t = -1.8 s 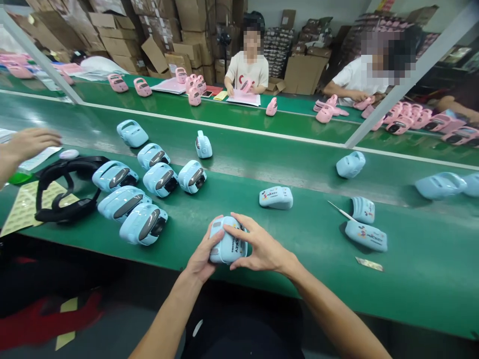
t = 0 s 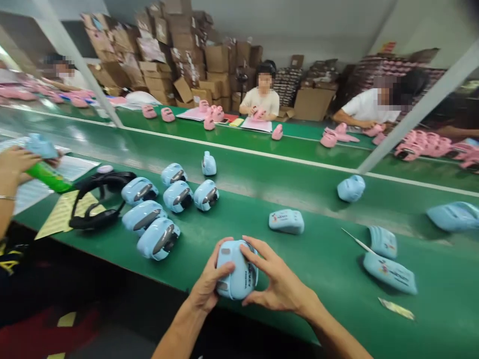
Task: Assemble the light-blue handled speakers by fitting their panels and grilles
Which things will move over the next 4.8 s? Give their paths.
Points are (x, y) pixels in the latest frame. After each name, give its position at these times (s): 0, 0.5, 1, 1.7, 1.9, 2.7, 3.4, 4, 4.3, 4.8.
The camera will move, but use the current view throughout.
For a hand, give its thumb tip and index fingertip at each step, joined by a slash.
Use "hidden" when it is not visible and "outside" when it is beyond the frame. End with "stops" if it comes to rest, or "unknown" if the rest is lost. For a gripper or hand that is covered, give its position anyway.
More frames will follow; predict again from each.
light-blue handled speaker: (237, 269) (239, 270) (243, 272) (234, 242) (242, 242) (248, 249) (249, 241) (243, 240) (246, 237) (250, 233)
left hand: (234, 262)/(231, 241) (239, 271)/(231, 242) (245, 266)/(234, 246) (218, 236)/(225, 223) (228, 246)/(223, 227) (232, 248)/(237, 234) (238, 228)/(241, 233) (227, 220)/(237, 231) (226, 212)/(238, 225) (233, 208)/(243, 219)
right hand: (241, 313)/(238, 247) (243, 308)/(239, 250) (248, 304)/(237, 252) (256, 254)/(255, 227) (252, 254)/(252, 233) (249, 266)/(261, 226) (263, 225)/(251, 234) (268, 227)/(248, 228) (269, 224)/(252, 223) (249, 213)/(246, 223)

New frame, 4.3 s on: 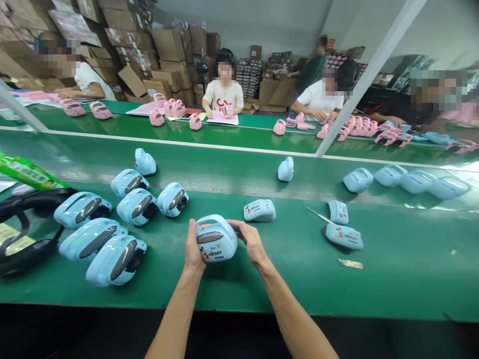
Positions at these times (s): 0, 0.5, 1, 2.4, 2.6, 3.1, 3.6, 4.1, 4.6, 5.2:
light-blue handled speaker: (216, 239) (220, 234) (237, 172) (206, 180) stops
light-blue handled speaker: (286, 170) (286, 170) (286, 170) (207, 240) (197, 245) (210, 243) (210, 248) (212, 269) (212, 271) (217, 265)
light-blue Mickey panel: (259, 208) (259, 208) (259, 208) (252, 210) (250, 209) (234, 235) (225, 243) (229, 266) (230, 269) (234, 263)
left hand: (193, 217)/(209, 228) (201, 212)/(215, 220) (209, 230)/(210, 230) (218, 252)/(198, 224) (197, 250)/(191, 232) (214, 244)/(199, 230) (216, 248)/(204, 232) (210, 264)/(212, 240) (216, 269)/(212, 243) (220, 258)/(218, 243)
right hand: (239, 221)/(223, 223) (216, 214)/(217, 224) (235, 174)/(238, 178) (249, 217)/(241, 204) (255, 217)/(246, 208) (231, 236)/(226, 227) (215, 264)/(220, 234) (222, 310)/(212, 252) (223, 313)/(211, 257) (228, 308)/(213, 252)

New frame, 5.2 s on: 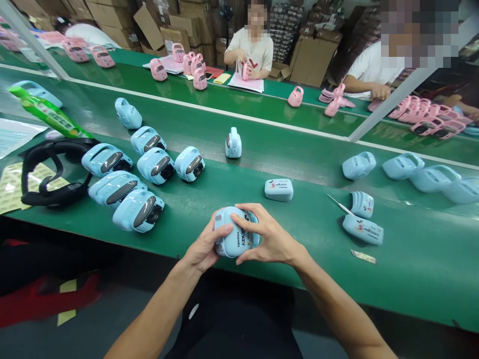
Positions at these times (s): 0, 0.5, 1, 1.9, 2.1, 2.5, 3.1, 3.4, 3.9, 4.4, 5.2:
light-blue handled speaker: (234, 231) (235, 229) (235, 229) (232, 239) (232, 238) (231, 230) (224, 228) (222, 233) (219, 221) (218, 223) (231, 226)
light-blue Mickey panel: (245, 232) (246, 230) (245, 232) (227, 246) (225, 243) (225, 231) (216, 234) (212, 239) (217, 231) (216, 234) (242, 230)
left hand: (233, 225)/(231, 211) (233, 220)/(228, 206) (238, 223)/(231, 209) (215, 247)/(216, 212) (214, 234)/(220, 208) (217, 220)/(224, 206) (204, 228)/(211, 202) (196, 236)/(204, 207) (214, 244)/(193, 213) (208, 247)/(193, 211) (234, 216)/(224, 205)
right hand: (237, 270)/(227, 218) (235, 262)/(228, 212) (234, 265)/(226, 217) (238, 281)/(243, 210) (244, 255)/(242, 205) (245, 228)/(239, 202) (240, 251)/(240, 206) (239, 261)/(239, 212) (237, 250)/(239, 205) (232, 256)/(241, 206) (233, 253)/(222, 211)

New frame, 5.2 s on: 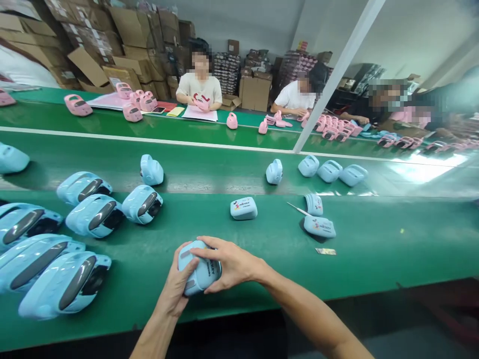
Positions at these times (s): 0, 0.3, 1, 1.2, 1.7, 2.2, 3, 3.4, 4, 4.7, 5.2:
light-blue handled speaker: (198, 267) (196, 271) (191, 270) (193, 270) (192, 270) (187, 265) (205, 254) (207, 249) (202, 249) (198, 240) (200, 170)
light-blue Mickey panel: (212, 268) (213, 267) (210, 267) (212, 267) (210, 268) (198, 264) (207, 268) (209, 264) (205, 257) (200, 249) hidden
left hand: (198, 255)/(189, 244) (198, 260)/(191, 246) (200, 262)/(191, 249) (201, 262)/(191, 248) (202, 260)/(191, 248) (187, 257)/(181, 248) (202, 256)/(196, 240) (209, 250)/(200, 237) (186, 234)/(197, 245) (173, 222)/(194, 224) (183, 235)/(187, 234)
right hand: (205, 300)/(186, 253) (210, 298)/(188, 253) (204, 311)/(194, 245) (207, 307)/(193, 246) (207, 307)/(190, 248) (196, 297)/(199, 233) (217, 262)/(221, 226) (217, 253)/(216, 227) (222, 227)/(216, 237) (199, 216)/(200, 226) (197, 168)/(201, 165)

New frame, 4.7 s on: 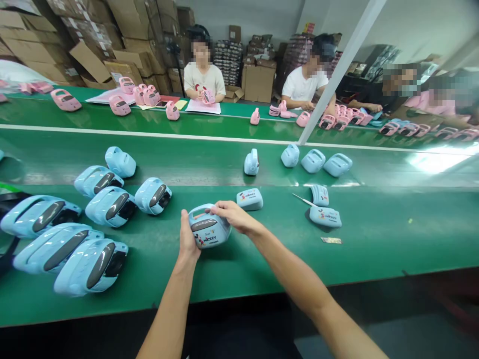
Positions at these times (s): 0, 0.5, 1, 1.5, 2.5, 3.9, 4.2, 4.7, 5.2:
light-blue handled speaker: (209, 226) (204, 154) (178, 171) stops
light-blue handled speaker: (251, 163) (251, 163) (239, 159) (221, 226) (197, 244) (200, 261) (200, 260) (198, 243) (192, 245)
light-blue Mickey panel: (249, 197) (249, 197) (249, 197) (239, 210) (216, 238) (216, 257) (216, 257) (195, 247) (188, 254)
left hand: (183, 212)/(203, 214) (193, 225)/(196, 223) (193, 224)/(197, 223) (223, 241)/(223, 216) (199, 239)/(190, 227) (207, 253)/(199, 234) (206, 249)/(200, 235) (185, 238)/(193, 227) (178, 254)/(178, 226)
right hand: (208, 206)/(209, 216) (204, 160)/(207, 157) (246, 156)/(248, 156) (219, 196)/(213, 195) (207, 252)/(209, 225) (215, 297)/(198, 244) (214, 297)/(197, 242) (222, 238)/(215, 211) (218, 249)/(214, 222)

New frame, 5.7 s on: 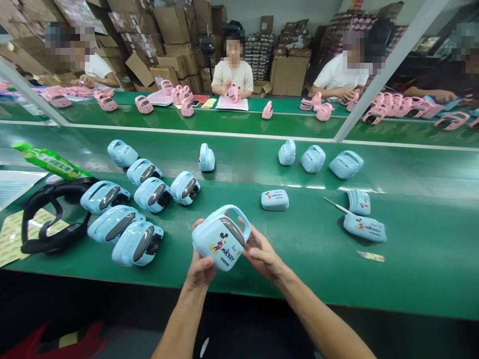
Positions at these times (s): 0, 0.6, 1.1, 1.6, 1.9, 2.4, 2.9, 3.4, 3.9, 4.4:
light-blue handled speaker: (222, 238) (236, 229) (233, 222) (231, 176) (234, 155) (227, 156) stops
light-blue handled speaker: (287, 153) (287, 153) (287, 153) (287, 153) (287, 153) (258, 132) (238, 220) (217, 233) (212, 232) (196, 236)
light-blue Mickey panel: (223, 249) hidden hidden (233, 186) hidden hidden hidden hidden hidden hidden
light-blue Mickey panel: (275, 198) (275, 198) (275, 198) (275, 198) (275, 198) (275, 198) (275, 198) (269, 195) (266, 194) (228, 204)
left hand: (213, 256)/(203, 223) (220, 212)/(228, 217) (217, 209)/(226, 215) (215, 214)/(212, 211) (219, 217)/(220, 217) (220, 217)/(220, 216) (241, 235)/(228, 207) (196, 231)/(207, 223) (194, 233)/(201, 222) (175, 236)/(188, 224)
right hand: (245, 253)/(235, 218) (243, 217)/(240, 213) (247, 205)/(240, 213) (240, 165)/(239, 174) (235, 150)/(239, 156) (268, 148)/(269, 139) (246, 194)/(241, 183) (270, 203)/(262, 192) (268, 204)/(263, 188) (229, 213)/(228, 197)

